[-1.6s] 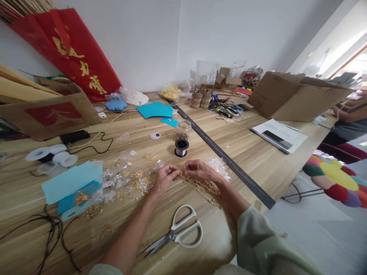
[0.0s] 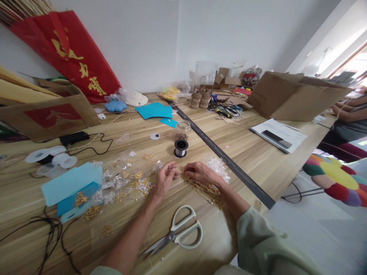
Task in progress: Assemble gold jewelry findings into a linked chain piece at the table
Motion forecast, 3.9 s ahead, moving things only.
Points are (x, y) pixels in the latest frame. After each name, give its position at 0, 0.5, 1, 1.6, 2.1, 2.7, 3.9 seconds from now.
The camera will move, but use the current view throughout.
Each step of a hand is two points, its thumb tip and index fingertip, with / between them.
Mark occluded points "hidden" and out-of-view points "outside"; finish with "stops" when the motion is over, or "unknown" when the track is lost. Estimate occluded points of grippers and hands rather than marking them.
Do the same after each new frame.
left hand: (177, 168)/(176, 163) (181, 177)/(187, 173) (183, 178)/(186, 177) (182, 177)/(183, 178) (182, 177)/(183, 179) (178, 176)/(186, 175) (142, 187)/(147, 185)
right hand: (188, 174)/(185, 176) (192, 167)/(190, 169) (193, 170)/(191, 172) (195, 165)/(193, 168) (194, 166)/(193, 168) (195, 165)/(193, 168) (184, 238)/(178, 232)

